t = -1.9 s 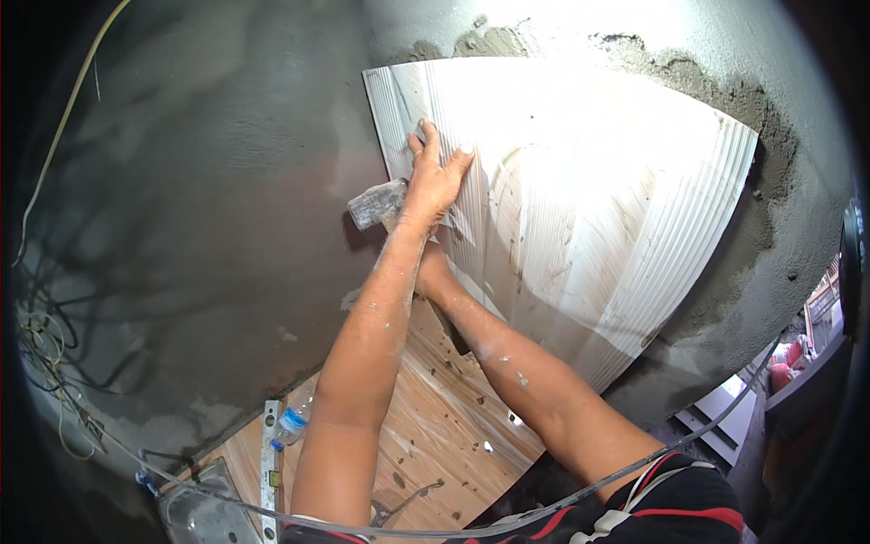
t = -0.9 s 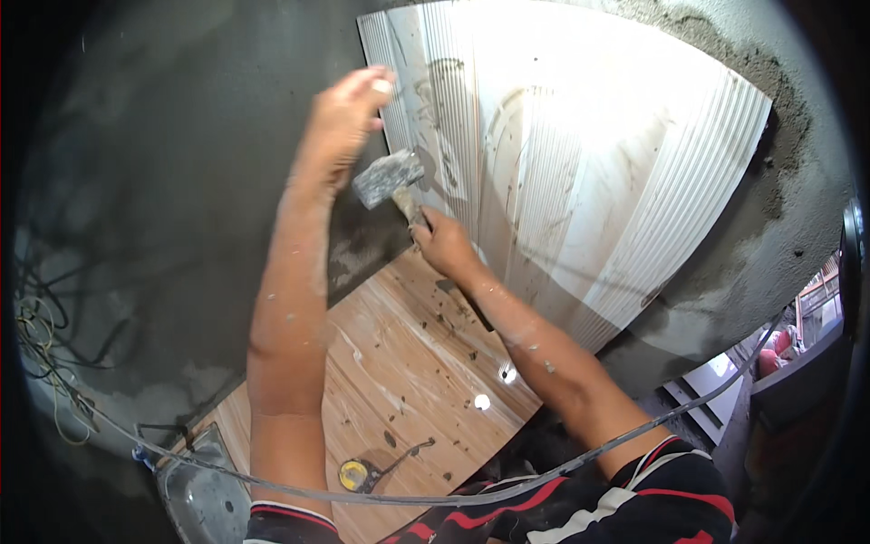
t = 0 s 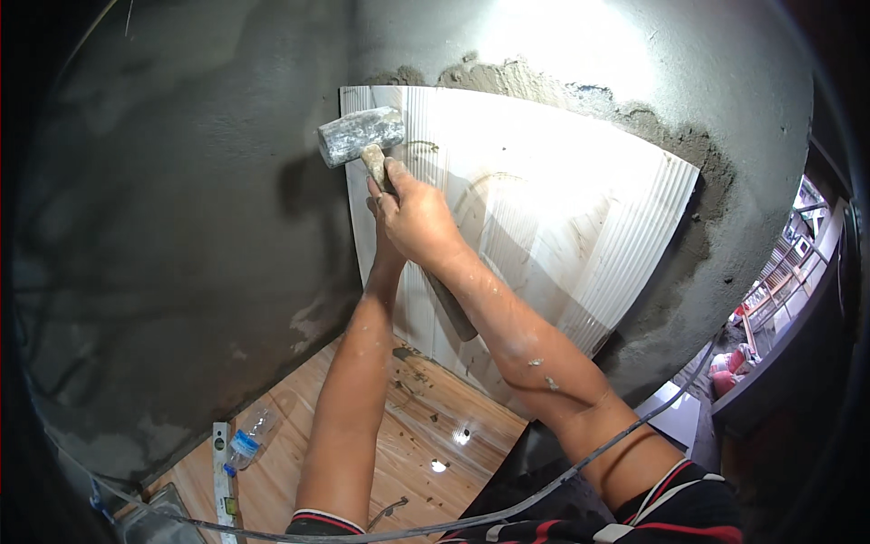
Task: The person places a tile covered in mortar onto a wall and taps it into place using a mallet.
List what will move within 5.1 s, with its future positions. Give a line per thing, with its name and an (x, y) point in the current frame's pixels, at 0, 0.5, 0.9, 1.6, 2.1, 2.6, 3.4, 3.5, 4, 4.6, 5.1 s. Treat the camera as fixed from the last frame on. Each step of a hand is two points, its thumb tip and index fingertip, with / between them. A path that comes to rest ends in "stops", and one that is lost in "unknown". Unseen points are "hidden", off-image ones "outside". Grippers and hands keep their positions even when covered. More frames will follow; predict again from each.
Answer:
rubber mallet with wooden handle: (363, 139) (378, 149) (374, 159) (391, 155) (378, 139) (379, 142) (350, 134) (355, 131) (369, 128) (384, 124) (373, 128)
left hand: (416, 195)/(395, 179) (424, 196)/(398, 170) (423, 195)/(413, 180) (425, 189)/(403, 169) (422, 193)/(403, 168) (413, 193)/(395, 171) (422, 198)/(408, 179) (424, 195)/(410, 176) (426, 198)/(418, 185) (424, 183)/(402, 157) (433, 180)/(412, 144)
right hand: (387, 197)/(391, 165) (407, 208)/(409, 172) (412, 217)/(416, 183) (421, 218)/(427, 186) (409, 193)/(412, 164) (407, 205)/(415, 175) (373, 180)/(379, 167) (372, 170)/(376, 159) (389, 177)/(392, 161) (406, 173)/(410, 149) (407, 182)/(405, 152)

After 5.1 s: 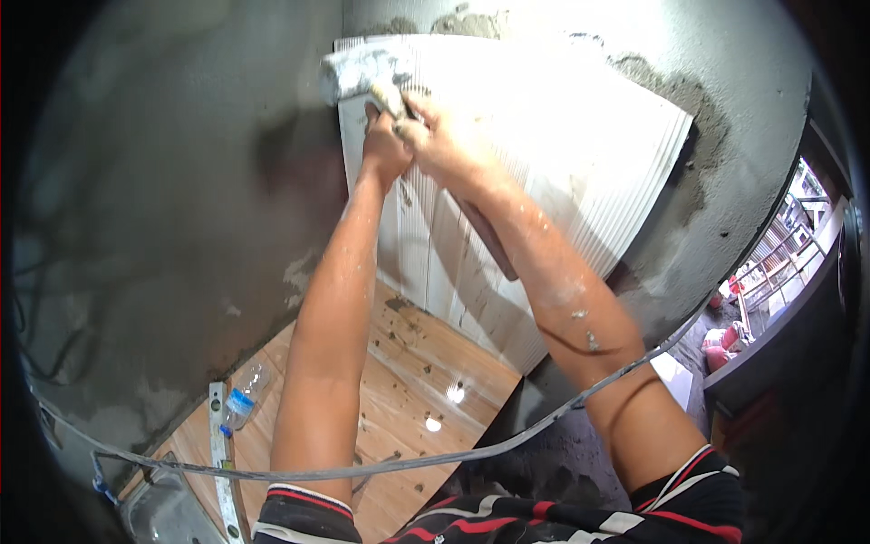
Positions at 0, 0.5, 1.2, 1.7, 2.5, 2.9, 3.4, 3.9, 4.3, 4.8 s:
rubber mallet with wooden handle: (370, 73) (386, 79) (362, 64) (371, 71) (382, 71) (367, 65) (365, 67) (406, 70) (434, 260) (409, 279)
left hand: (430, 127)/(410, 93) (441, 130)/(410, 97) (426, 132)/(406, 107) (425, 135)/(408, 107) (435, 137)/(410, 100) (430, 133)/(418, 112) (423, 138)/(398, 104) (444, 132)/(402, 105) (446, 144)/(396, 118) (451, 176)/(423, 177)
right hand: (403, 123)/(402, 96) (424, 130)/(422, 96) (372, 103)/(381, 95) (401, 116)/(406, 94) (414, 119)/(413, 101) (375, 108)/(379, 97) (398, 116)/(401, 97) (449, 141)/(448, 116) (466, 315)/(468, 285) (413, 312)/(411, 297)

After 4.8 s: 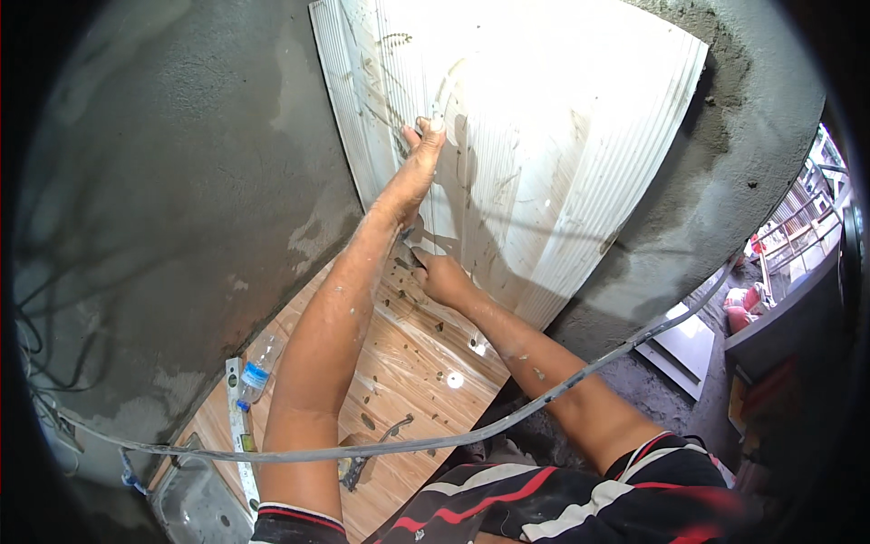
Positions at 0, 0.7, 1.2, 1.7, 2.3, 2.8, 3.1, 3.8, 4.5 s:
rubber mallet with wooden handle: (411, 237) (388, 291) (420, 317) (427, 323) (387, 261) (399, 249) (380, 286) (421, 252) (354, 43)
left hand: (436, 124)/(414, 129) (461, 163)/(428, 154) (467, 205)/(453, 220) (502, 276)/(486, 255) (422, 190)/(384, 112) (428, 195)/(384, 116) (427, 192)/(384, 120) (384, 102)/(325, 81) (382, 99)/(341, 67)
right hand: (416, 271)/(414, 255) (430, 318)/(426, 298) (455, 351)/(455, 334) (453, 364)/(453, 342) (416, 295)/(409, 271) (425, 288)/(424, 264) (415, 315)/(410, 291) (454, 299)/(457, 269) (377, 108)/(384, 68)

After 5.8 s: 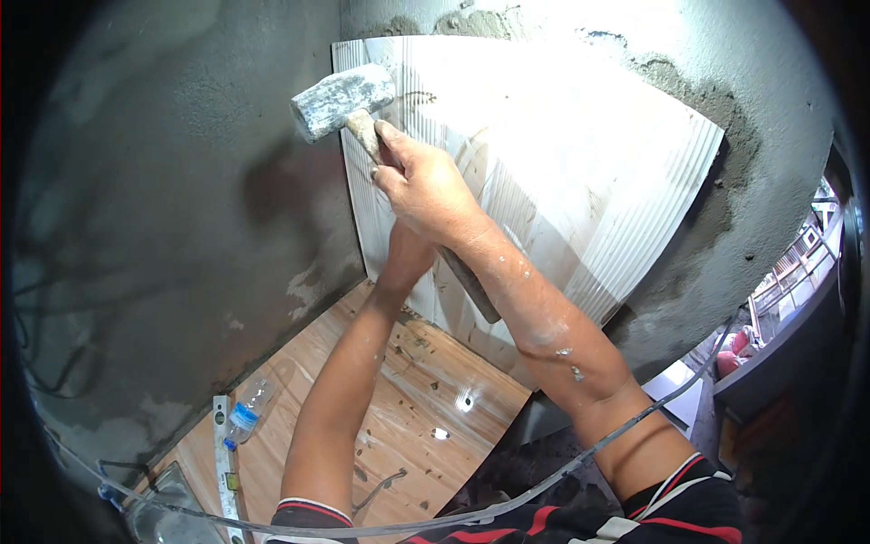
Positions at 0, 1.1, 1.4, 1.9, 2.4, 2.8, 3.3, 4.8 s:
rubber mallet with wooden handle: (345, 105) (372, 148) (360, 176) (374, 128) (369, 103) (328, 89) (354, 82) (438, 307)
left hand: (447, 217)/(438, 184) (466, 274)/(442, 254) (466, 272)/(444, 252) (457, 182)/(395, 152) (454, 183)/(397, 157) (448, 184)/(405, 158) (451, 190)/(410, 158) (414, 200)/(392, 196)
right hand: (385, 169)/(384, 127) (406, 214)/(410, 171) (398, 235)/(402, 195) (416, 186)/(419, 147) (399, 164)/(405, 127) (367, 135)/(373, 98) (383, 134)/(389, 102) (469, 358)/(473, 323)

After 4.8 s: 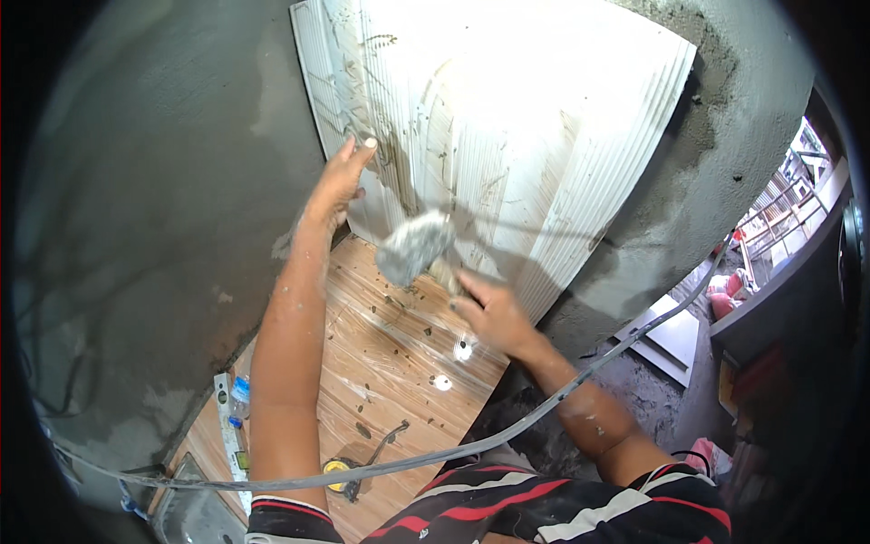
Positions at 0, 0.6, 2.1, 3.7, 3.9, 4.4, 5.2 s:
rubber mallet with wooden handle: (416, 249) (383, 285) (334, 257) (347, 219) (348, 219) (369, 277) (358, 305)
left hand: (380, 145)/(359, 146) (411, 160)/(379, 177) (395, 145)/(363, 169) unknown
right hand: (453, 297)/(453, 261) (405, 314)/(402, 297) (366, 282)/(363, 263) (367, 256)/(372, 235) (369, 262)/(377, 236) (380, 311)/(375, 292) (389, 330)/(382, 313)

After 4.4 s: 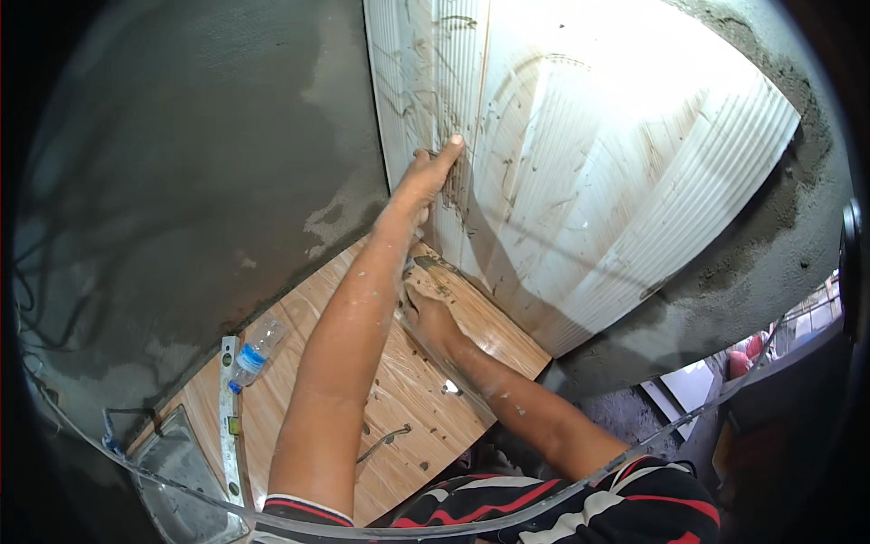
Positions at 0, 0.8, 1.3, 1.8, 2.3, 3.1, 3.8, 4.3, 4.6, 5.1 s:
rubber mallet with wooden handle: (406, 269) (389, 295) (412, 292) (357, 161) (354, 131) (338, 67) (351, 45) (338, 73) (394, 46) (396, 30)
left hand: (462, 136)/(420, 155) (453, 133)/(423, 136) (481, 203)/(463, 213) (456, 60)/(405, 61) unknown
right hand: (410, 306)/(410, 285) (415, 328)/(412, 309) (428, 329)/(432, 311) (376, 205)/(376, 196) (364, 190)/(376, 163) (356, 126)/(371, 89) (352, 109)/(368, 75) (360, 138)/(370, 103) (400, 123)/(419, 77) (426, 102)/(439, 59)

